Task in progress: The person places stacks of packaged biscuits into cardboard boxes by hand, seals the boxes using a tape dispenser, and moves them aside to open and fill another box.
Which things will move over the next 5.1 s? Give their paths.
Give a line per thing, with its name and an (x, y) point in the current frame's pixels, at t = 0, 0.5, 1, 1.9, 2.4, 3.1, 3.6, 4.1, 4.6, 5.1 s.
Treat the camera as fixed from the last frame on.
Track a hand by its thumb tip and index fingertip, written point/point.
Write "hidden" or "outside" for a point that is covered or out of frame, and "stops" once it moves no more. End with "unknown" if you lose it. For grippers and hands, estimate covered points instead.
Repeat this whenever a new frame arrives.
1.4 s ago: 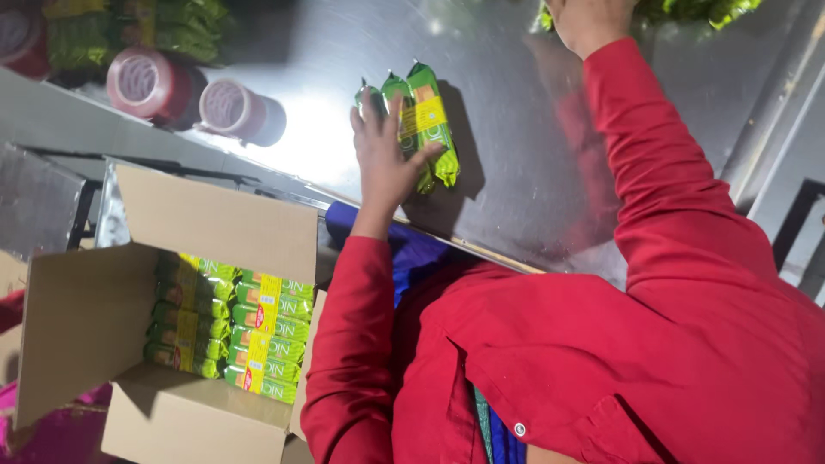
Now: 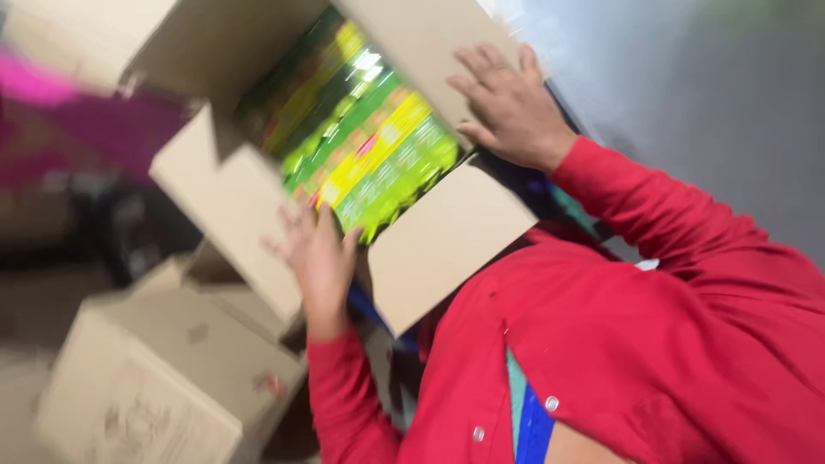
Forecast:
cardboard biscuit box: (348, 155) (372, 117) (372, 117) (372, 117) (372, 117) (384, 177) (406, 173) (399, 161) (380, 156) (363, 148)
red and white tape roll: outside outside outside outside outside outside outside outside outside (377, 144)
stack of green biscuit packs: hidden outside outside (571, 38) (273, 199) (273, 199) hidden hidden hidden hidden
stack of green biscuit packs: hidden hidden hidden outside (345, 116) (373, 139) hidden hidden hidden hidden
left hand: (362, 234)/(322, 205) (675, 153)/(709, 83) (729, 136)/(756, 71) (528, 109)/(439, 70) (291, 264)/(278, 260) (401, 235)/(393, 227) (397, 292)/(388, 280) (476, 260)/(422, 201) (461, 238)/(448, 197) (395, 207)/(388, 189)
right hand: (473, 127)/(470, 77) outside outside (676, 77)/outside (345, 134)/(323, 92) (334, 149)/(329, 120) (380, 182)/(363, 158) (504, 147)/(489, 94) outside (383, 159)/(390, 150)

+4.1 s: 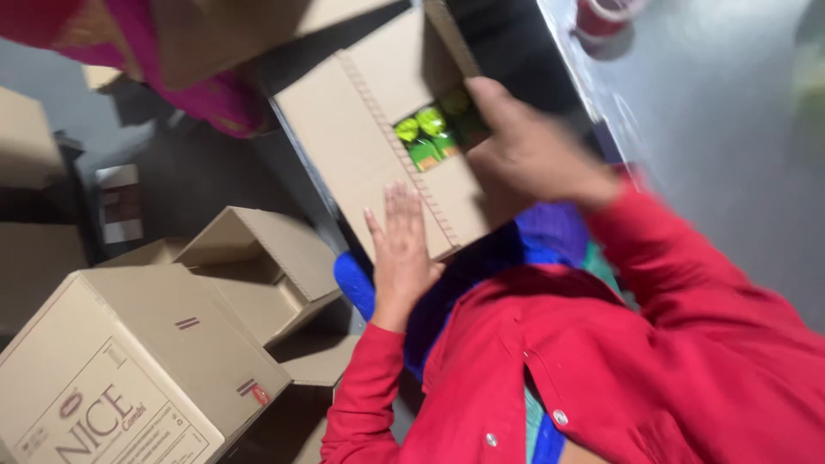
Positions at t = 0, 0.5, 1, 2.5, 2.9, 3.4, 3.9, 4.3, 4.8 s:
cardboard biscuit box: (400, 148) (383, 137) (369, 124) (369, 124) (369, 124) (369, 124) (369, 124) (384, 157) (387, 179)
red and white tape roll: (606, 13) outside (379, 130) (382, 130) (383, 141) (337, 119) (336, 77) (407, 160) (457, 245)
left hand: (446, 263)/(411, 191) (439, 238)/(437, 194) (384, 186)/(382, 167) (350, 107)/(350, 107) (351, 105)/(348, 93) (297, 68)/(300, 68) (275, 99)/(277, 85) (395, 259)/(397, 231) (401, 280)/(391, 262)
right hand: (502, 162)/(502, 108) (533, 11)/outside (385, 139)/(394, 133) (381, 149)/(400, 136) (376, 146)/(385, 133) (341, 150)/(362, 133) (341, 109)/(345, 97) (403, 171)/(409, 156) (455, 250)/(466, 235)

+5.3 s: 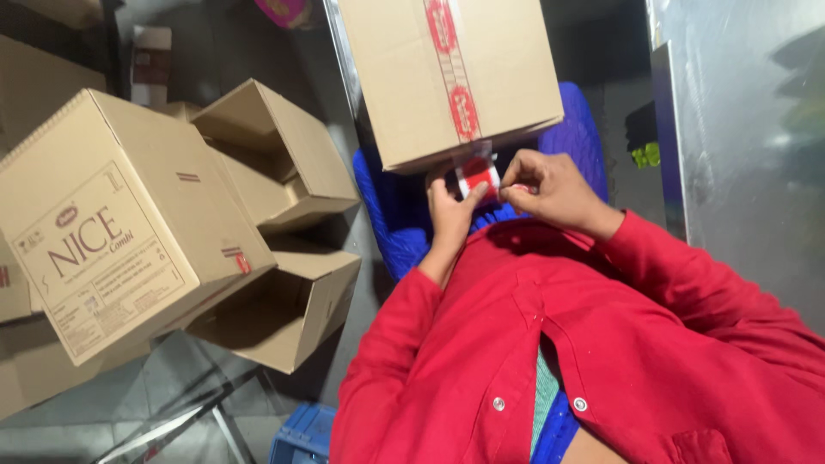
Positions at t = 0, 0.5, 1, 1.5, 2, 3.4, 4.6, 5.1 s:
cardboard biscuit box: (449, 77) (449, 77) (449, 77) (449, 77) (467, 15) outside (403, 42) hidden
cardboard box printed NICE: (126, 222) (126, 222) (126, 222) (126, 222) (126, 222) (115, 283) (140, 334) (369, 248)
red and white tape roll: (477, 177) (471, 192) (465, 209) (555, 154) (793, 42) hidden hidden (748, 45)
left hand: (482, 186)/(452, 174) (458, 169)/(456, 165) (498, 217)/(500, 212) (627, 103)/(624, 103) (549, 107)/(543, 62) (151, 183)/(109, 156) (128, 285)/(119, 306) (465, 396)/(440, 386)
right hand: (501, 193)/(505, 189) (464, 174)/(465, 165) (513, 202)/(502, 185) (616, 173)/(649, 128) (759, 50)/(807, 20) (470, 36)/outside (419, 38)/outside (484, 170)/(472, 94)

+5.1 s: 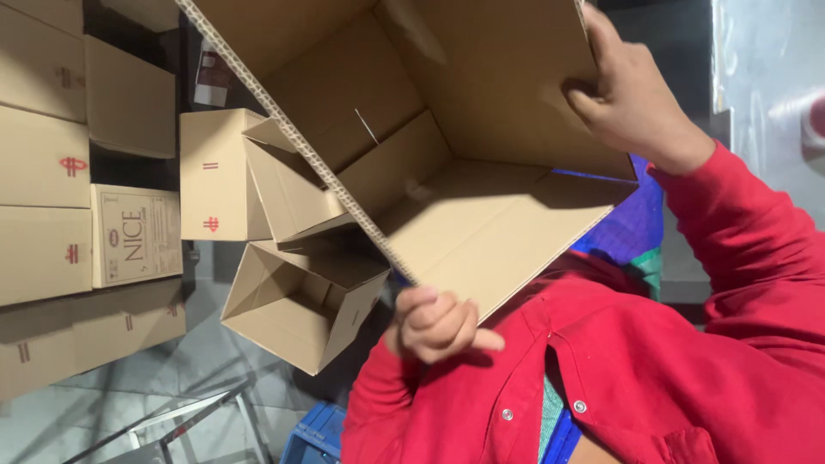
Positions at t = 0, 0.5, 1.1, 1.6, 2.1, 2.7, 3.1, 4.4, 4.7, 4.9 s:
cardboard box printed NICE: (432, 148) (607, 23) (529, 36) (510, 10) (522, 11) outside outside outside stops
red and white tape roll: (815, 122) (815, 122) (815, 122) (815, 122) (815, 122) (815, 122) outside hidden outside outside
stack of green biscuit packs: hidden hidden hidden hidden hidden hidden hidden (805, 359) outside (810, 290)
left hand: (491, 332)/(468, 315) (494, 100)/(521, 66) (423, 106)/(423, 80) (441, 38)/(440, 7) (444, 39)/(474, 8) (581, 107)/(617, 84) (734, 139)/(778, 87) outside outside outside
right hand: (565, 98)/(575, 4) outside (717, 21)/outside outside (565, 121)/(546, 92) (671, 138)/(661, 112) outside outside outside outside

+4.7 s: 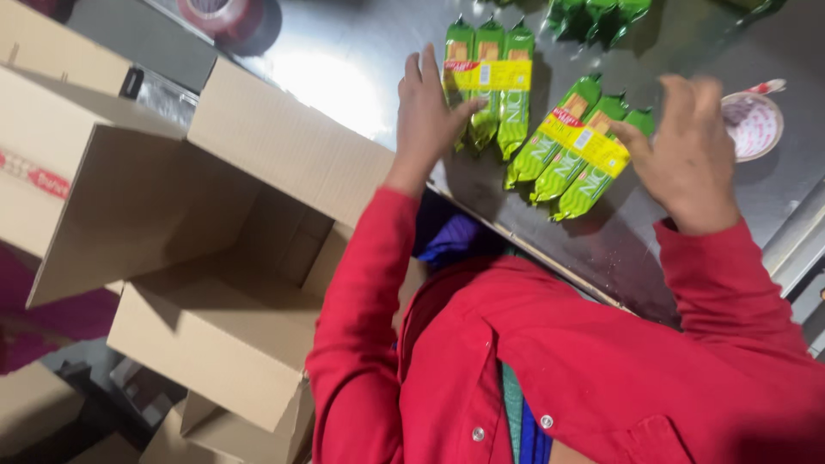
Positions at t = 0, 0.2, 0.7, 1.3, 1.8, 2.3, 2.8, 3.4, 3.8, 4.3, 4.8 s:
cardboard box printed NICE: (232, 245) (232, 245) (232, 245) (256, 278) (220, 256) (220, 256) (220, 256) (220, 256) (220, 256) (220, 256) (199, 297)
stack of green biscuit packs: (489, 84) (484, 91) (421, 90) (294, 293) stops
stack of green biscuit packs: (577, 146) (573, 143) (541, 24) (321, 246) stops
stack of green biscuit packs: (593, 18) (593, 18) hidden hidden outside (522, 63) (376, 85) (351, 71) stops
stack of green biscuit packs: hidden hidden hidden hidden hidden outside outside outside (313, 19) (36, 402) (175, 319)
stack of green biscuit packs: hidden hidden hidden hidden hidden hidden outside outside outside (114, 290) (188, 268)
left hand: (479, 107)/(431, 58) (476, 118)/(443, 82) (351, 198)/(291, 168) (241, 360)/(191, 354) (317, 232)/(284, 199) (513, 82)/(520, 34) (348, 30)/(352, 16) (508, 36)/outside (319, 73)/(257, 44) (128, 381)/(54, 409) (188, 364)/(146, 361)
right hand: (607, 138)/(648, 89) (596, 153)/(641, 99) (497, 136)/(569, 66) (257, 265)/(214, 243) (446, 59)/(472, 16) outside outside (591, 25)/outside (493, 60)/outside (208, 245)/(178, 195) (214, 315)/(180, 307)

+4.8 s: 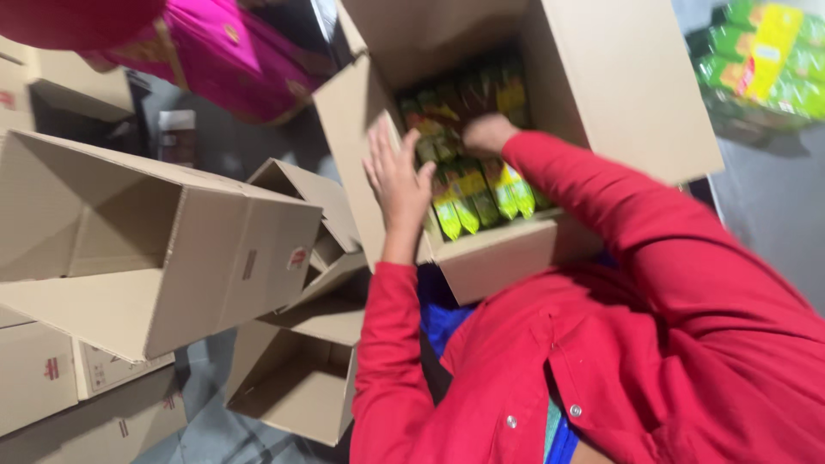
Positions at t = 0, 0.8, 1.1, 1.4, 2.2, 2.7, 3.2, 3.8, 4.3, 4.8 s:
cardboard box printed NICE: (496, 129) (518, 118) (648, 114) (648, 114) (648, 114) (648, 114) (498, 174) (445, 170) (482, 138) (735, 155)
stack of green biscuit packs: (763, 64) (763, 64) (800, 108) (797, 154) (824, 148) outside (456, 206) (440, 239) (489, 203) (489, 203)
stack of green biscuit packs: (432, 119) (467, 108) stops
stack of green biscuit packs: (496, 93) (479, 110) (474, 115) stops
stack of green biscuit packs: hidden hidden hidden hidden outside outside (525, 176) (493, 202) (522, 180) (522, 180)
left hand: (435, 170)/(418, 135) (440, 160)/(442, 135) (687, 151)/(714, 119) outside outside (818, 155)/outside (439, 231)/(408, 187) (405, 251)/(400, 226) (418, 226)/(407, 204) outside
right hand: (447, 145)/(433, 111) (517, 118)/(508, 81) (823, 151)/outside unknown

